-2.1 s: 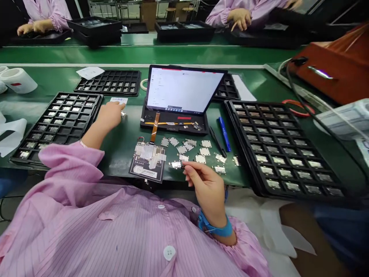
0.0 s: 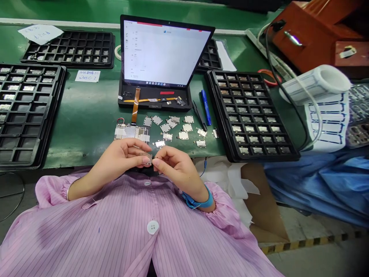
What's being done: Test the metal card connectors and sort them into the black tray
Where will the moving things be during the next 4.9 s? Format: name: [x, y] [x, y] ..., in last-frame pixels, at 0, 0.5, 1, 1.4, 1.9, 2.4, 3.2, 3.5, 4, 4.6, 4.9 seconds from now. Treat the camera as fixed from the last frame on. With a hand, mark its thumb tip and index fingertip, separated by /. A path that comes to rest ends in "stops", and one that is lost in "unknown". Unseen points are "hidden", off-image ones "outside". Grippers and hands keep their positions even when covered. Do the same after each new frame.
metal card connector: [149, 162] [154, 137] [154, 129] [153, 129] [155, 129] [154, 130] [153, 131] [152, 131] hidden hidden hidden
left hand: [153, 159]/[151, 151] [143, 141]/[144, 127] [144, 140]/[146, 132] [143, 141]/[146, 132] [148, 140]/[150, 130] [153, 133]/[156, 132] [143, 142]/[142, 132] stops
right hand: [152, 159]/[156, 165] [156, 138]/[160, 144] [155, 128]/[161, 133] [153, 128]/[160, 133] [155, 128]/[159, 133] [155, 129]/[158, 133] [158, 130]/[155, 126] [160, 134]/[151, 130] [164, 134]/[148, 132] stops

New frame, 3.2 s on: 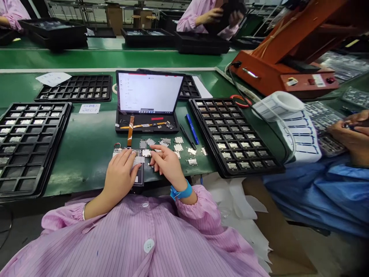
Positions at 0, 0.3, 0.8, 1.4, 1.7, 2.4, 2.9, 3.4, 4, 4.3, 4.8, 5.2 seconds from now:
small black memory card: hidden hidden hidden hidden hidden hidden hidden [172, 156] [142, 170] [102, 144] [114, 136] [114, 136]
metal card connector: [146, 153] [145, 154] hidden hidden hidden [145, 154] [142, 174] [155, 166] [153, 164] stops
left hand: [138, 165]/[137, 154] [137, 164]/[137, 154] [137, 164]/[137, 154] [137, 165]/[137, 154] [137, 164]/[137, 154] [137, 164]/[137, 154] [139, 172]/[139, 171] [148, 170]/[151, 172] [137, 168]/[139, 167] [99, 142]/[102, 141] [104, 143]/[104, 137] [56, 166]/[46, 157]
right hand: [150, 152]/[149, 148] [152, 156]/[144, 152] [155, 156]/[142, 154] [157, 156]/[142, 155] [157, 155]/[142, 155] [149, 156]/[148, 152] [142, 174]/[145, 178] [175, 157]/[175, 160] [146, 171]/[145, 173] [152, 168]/[150, 169] [155, 169]/[152, 168] [160, 167]/[159, 165]

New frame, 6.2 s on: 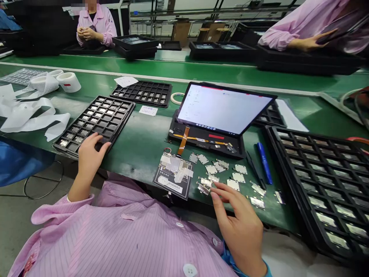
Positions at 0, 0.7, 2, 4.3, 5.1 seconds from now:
black compartment tray: [97, 125] [100, 128] [99, 131] [129, 155] [136, 152]
left hand: [107, 143]/[102, 137] [80, 150]/[65, 148] [71, 147]/[56, 142] [88, 156]/[87, 147] [89, 155]/[86, 149]
right hand: [214, 195]/[211, 191] [215, 197]/[213, 193] [203, 194]/[199, 188] [191, 179]/[192, 167] [180, 190]/[184, 178]

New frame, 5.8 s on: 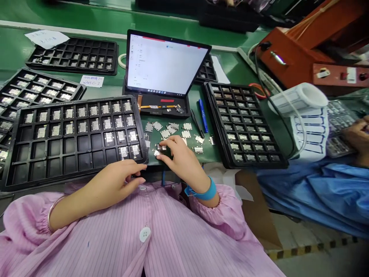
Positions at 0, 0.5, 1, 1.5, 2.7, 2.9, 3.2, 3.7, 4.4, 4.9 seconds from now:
metal card connector: [162, 148] [161, 148] [140, 157] [131, 163] [130, 169] [129, 169] [127, 169] [114, 169] [72, 161] [84, 162]
metal card connector: [157, 153] [157, 153] [159, 149] [160, 147] [139, 169] [138, 169] [135, 168] [120, 169] [83, 160] [83, 161]
left hand: [143, 179]/[149, 169] [156, 166]/[160, 163] [145, 152]/[145, 153] [129, 161]/[140, 152] [127, 168]/[138, 157] [126, 167]/[138, 157] [122, 167]/[136, 159] [110, 166]/[124, 159] [66, 162]/[70, 152] [80, 169]/[83, 158]
right hand: [159, 155]/[160, 147] [163, 152]/[162, 147] [160, 155]/[160, 150] [162, 149]/[162, 147] [143, 166]/[149, 173] [141, 166]/[147, 173] [138, 165]/[145, 172] [124, 166]/[131, 174] [87, 157]/[94, 162] [168, 141]/[170, 142]

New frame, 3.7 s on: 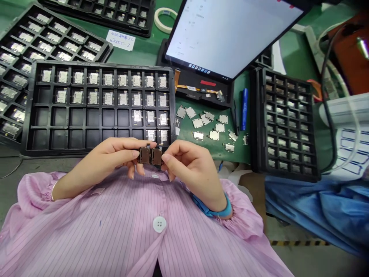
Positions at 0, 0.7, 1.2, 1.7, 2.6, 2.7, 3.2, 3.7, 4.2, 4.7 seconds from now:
metal card connector: [145, 155] [93, 137] [108, 140] [92, 141] stops
metal card connector: [157, 157] [108, 138] stops
metal card connector: [198, 135] [198, 135] [197, 135] [199, 139] [160, 152] [159, 154] [154, 158] [154, 159] [153, 159] [149, 154]
metal card connector: [214, 135] [214, 135] hidden hidden [211, 141] [193, 157] [170, 159] [168, 162] [167, 161] [160, 160]
left hand: [144, 152]/[159, 146] [90, 137]/[92, 126] [107, 148]/[109, 137] [174, 164]/[173, 153] [165, 151]/[172, 149] [164, 151]/[172, 149] [157, 155]/[170, 148] [157, 156]/[166, 151] [156, 155]/[165, 149] [165, 159]/[167, 149]
right hand: [161, 155]/[169, 165] [112, 135]/[119, 142] [204, 133]/[206, 133] [193, 144]/[197, 143] [216, 141]/[210, 144] [200, 151]/[198, 158] [175, 156]/[180, 168] [174, 157]/[178, 170] [171, 159]/[177, 172] [165, 160]/[170, 171]

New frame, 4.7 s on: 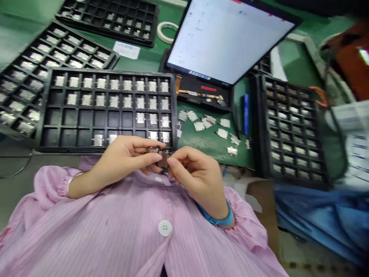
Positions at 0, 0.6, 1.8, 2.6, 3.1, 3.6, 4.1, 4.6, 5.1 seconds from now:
metal card connector: [153, 152] [73, 134] [92, 139] stops
metal card connector: [164, 158] hidden hidden hidden hidden hidden [76, 138] stops
metal card connector: [232, 151] [232, 151] [233, 151] [230, 150] [224, 152] [199, 151] [170, 153] [173, 156] [174, 158]
metal card connector: [235, 140] [235, 140] [235, 140] hidden hidden [209, 150] [183, 155] [182, 157] [183, 160]
left hand: [168, 157]/[170, 148] [83, 132]/[82, 129] unknown
right hand: [168, 158]/[173, 169] [162, 156]/[162, 161] [233, 154]/[237, 153] [226, 153]/[239, 147] [221, 156]/[234, 154] [199, 153]/[203, 147] [185, 151]/[188, 158] [188, 155]/[194, 167] [189, 157]/[195, 173]

